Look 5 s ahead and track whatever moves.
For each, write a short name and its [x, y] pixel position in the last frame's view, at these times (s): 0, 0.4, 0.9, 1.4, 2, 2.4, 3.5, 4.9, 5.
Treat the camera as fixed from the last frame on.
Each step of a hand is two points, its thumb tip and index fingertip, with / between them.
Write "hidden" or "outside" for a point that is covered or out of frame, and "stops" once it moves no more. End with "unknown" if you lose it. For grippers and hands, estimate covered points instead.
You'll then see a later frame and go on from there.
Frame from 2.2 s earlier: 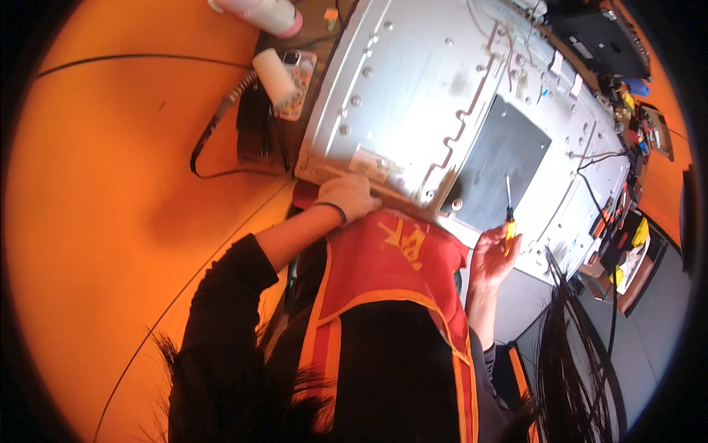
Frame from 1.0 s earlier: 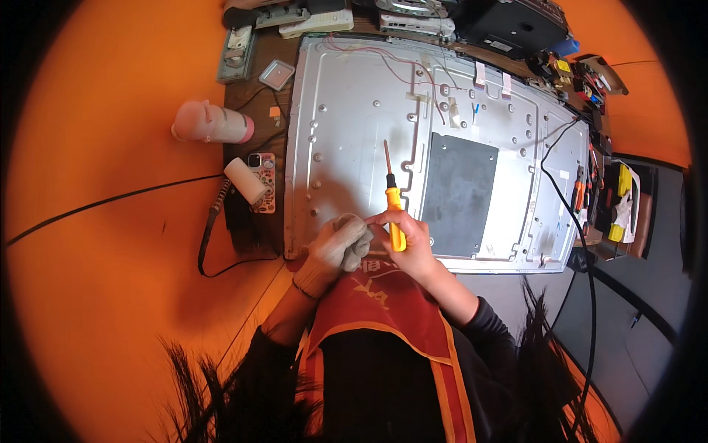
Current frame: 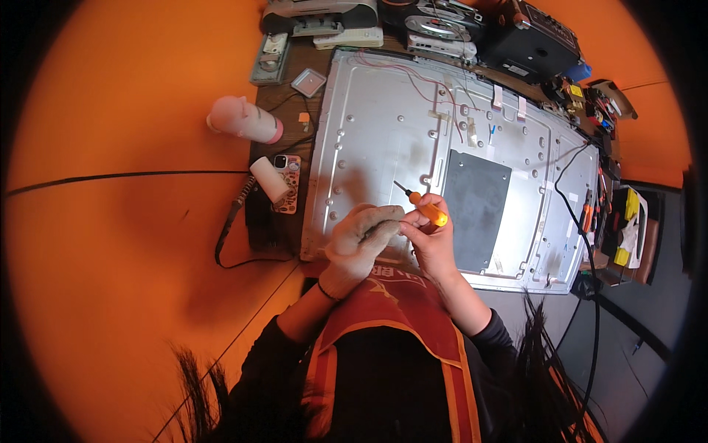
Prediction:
yellow-handled screwdriver: [419, 202] [421, 208] [419, 204] [407, 207] [464, 214] [462, 266] [444, 240] [462, 247] [460, 247]
small metal screw: hidden hidden hidden hidden hidden [399, 233] [399, 214] [392, 231] [393, 234]
left hand: [390, 227]/[395, 214] [393, 229]/[396, 216] [394, 230]/[399, 212] [398, 232]/[403, 212] [402, 242]/[403, 226] [393, 240]/[395, 224] [391, 236]/[395, 222] [390, 237]/[393, 221] [384, 238]/[389, 223]
right hand: [399, 225]/[419, 201] [400, 226]/[419, 202] [402, 228]/[421, 201] [405, 224]/[416, 201] [494, 256]/[478, 214] [508, 296]/[490, 271] [475, 256]/[462, 244] [516, 245]/[481, 243] [511, 244]/[480, 243]

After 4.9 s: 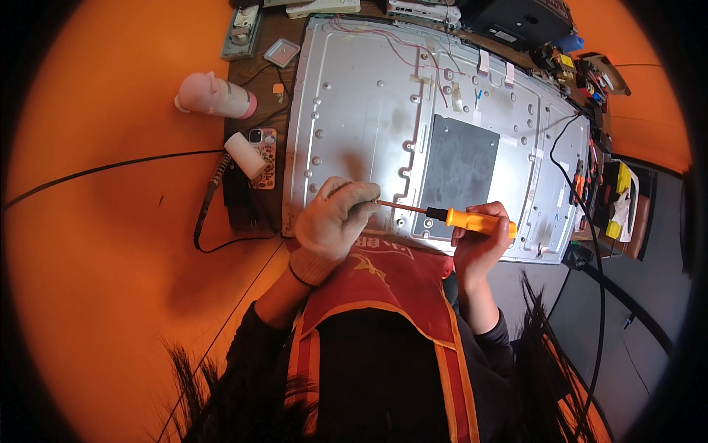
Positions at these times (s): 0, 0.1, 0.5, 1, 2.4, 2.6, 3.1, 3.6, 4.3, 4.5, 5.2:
yellow-handled screwdriver: [450, 217] [448, 217] [427, 223] [405, 179] [301, 96] [299, 92] [297, 93] [300, 92] [313, 95] [317, 98] [347, 104]
left hand: [372, 208]/[375, 191] [367, 209]/[371, 194] [361, 214]/[368, 200] [339, 187]/[338, 184] [313, 100]/[307, 91] [309, 99]/[302, 92] [308, 100]/[305, 93] [305, 95]/[304, 91] [307, 105]/[300, 98] [308, 102]/[303, 97] [288, 108]/[290, 111]
right hand: [508, 215]/[471, 212] [504, 214]/[470, 212] [458, 233]/[445, 220] [440, 170]/[421, 175] [310, 135]/[304, 106] [306, 131]/[301, 102] [304, 130]/[299, 102] [309, 126]/[304, 99] [327, 124]/[322, 102] [335, 131]/[325, 106] [342, 133]/[347, 117]

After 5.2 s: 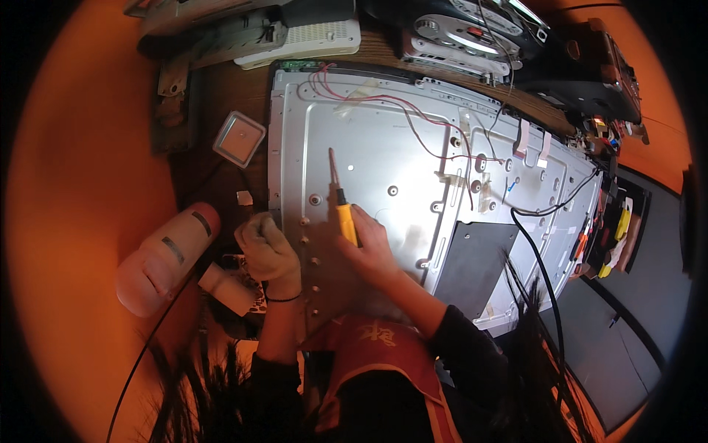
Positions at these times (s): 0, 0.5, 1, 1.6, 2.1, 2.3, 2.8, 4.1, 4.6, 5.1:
yellow-handled screwdriver: [343, 207] [323, 251] stops
left hand: [264, 220]/[266, 217] [274, 251]/[285, 244] [321, 259]/[329, 259] [297, 264]/[289, 253] [258, 191]/[254, 193] [260, 188]/[255, 190] [263, 187]/[254, 188] [258, 186]/[252, 190] stops
right hand: [339, 241]/[342, 216] [336, 260]/[328, 245] [342, 265]/[332, 254] [354, 241]/[351, 234] [308, 181]/[306, 174] [304, 178]/[297, 172] [300, 179]/[300, 176] [300, 178]/[286, 174] [297, 180]/[292, 175] [296, 184]/[292, 181]

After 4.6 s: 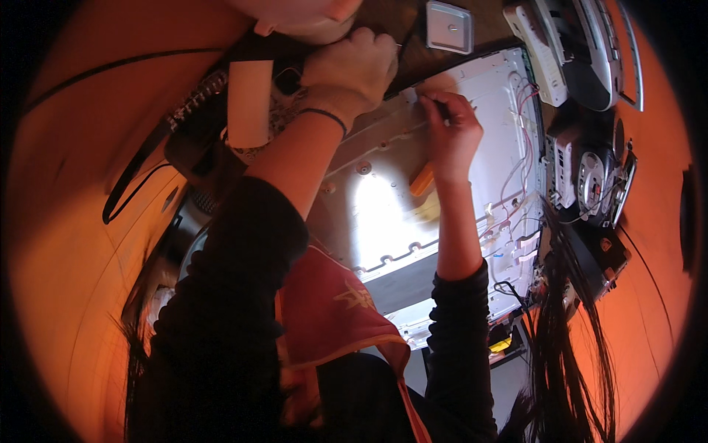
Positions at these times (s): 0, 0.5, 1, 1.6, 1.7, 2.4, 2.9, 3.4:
right hand: [425, 99]/[428, 92] [422, 100]/[425, 94] [417, 104]/[434, 94] [403, 118]/[404, 106] [385, 138]/[390, 127] [386, 171]/[390, 162] [390, 179]/[397, 176] [385, 178]/[390, 174]

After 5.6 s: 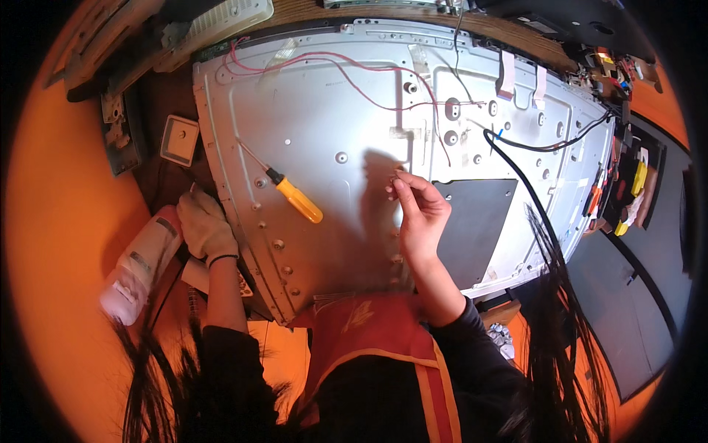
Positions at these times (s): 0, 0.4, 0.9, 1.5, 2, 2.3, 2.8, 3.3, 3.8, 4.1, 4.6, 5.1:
small metal screw: [395, 174] [388, 198] [376, 182] [322, 157] [252, 103] [226, 88] hidden hidden hidden hidden hidden hidden
left hand: [200, 190]/[191, 194] [200, 188]/[192, 193] [202, 186]/[199, 196] [209, 186]/[206, 194] [211, 180]/[211, 190] [211, 180]/[209, 191] [211, 180]/[210, 191] [213, 179]/[210, 191] [215, 180]/[210, 192] [214, 180]/[210, 192] [210, 180]/[210, 188] [206, 185]/[204, 192]
right hand: [392, 187]/[392, 177] [390, 204]/[393, 193] [375, 189]/[378, 182] [326, 164]/[323, 155] [254, 113]/[255, 104] [232, 90]/[230, 82] [223, 96]/[216, 91] [225, 95]/[220, 91] [223, 97]/[216, 86] [223, 95]/[214, 87] [218, 99]/[214, 92] [220, 106]/[212, 94]

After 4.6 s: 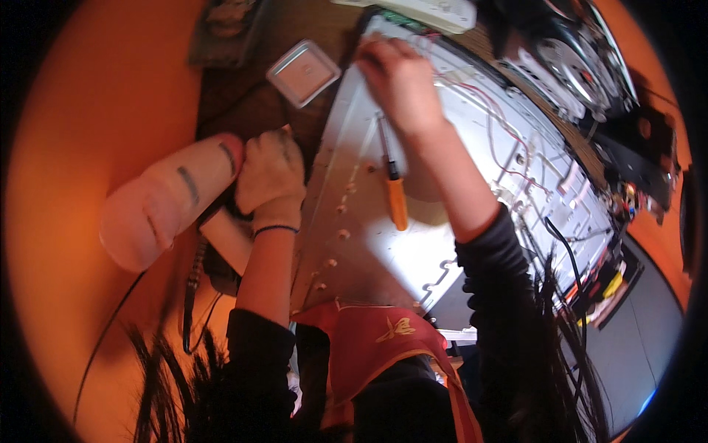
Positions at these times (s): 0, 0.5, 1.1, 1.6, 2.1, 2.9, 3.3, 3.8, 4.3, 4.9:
left hand: [289, 133]/[276, 141] [281, 135]/[265, 141] [279, 135]/[265, 141] [276, 137]/[262, 143] [282, 134]/[268, 146] [288, 139]/[275, 146] [285, 140]/[270, 141] [280, 139]/[267, 138] stops
right hand: [362, 62]/[363, 53] [358, 69]/[357, 53] [351, 68]/[355, 54] [354, 68]/[356, 57] [346, 69]/[360, 57] [339, 83]/[333, 73] [304, 89]/[299, 80] [314, 83]/[324, 78] [449, 150]/[454, 147] [571, 118]/[591, 104]

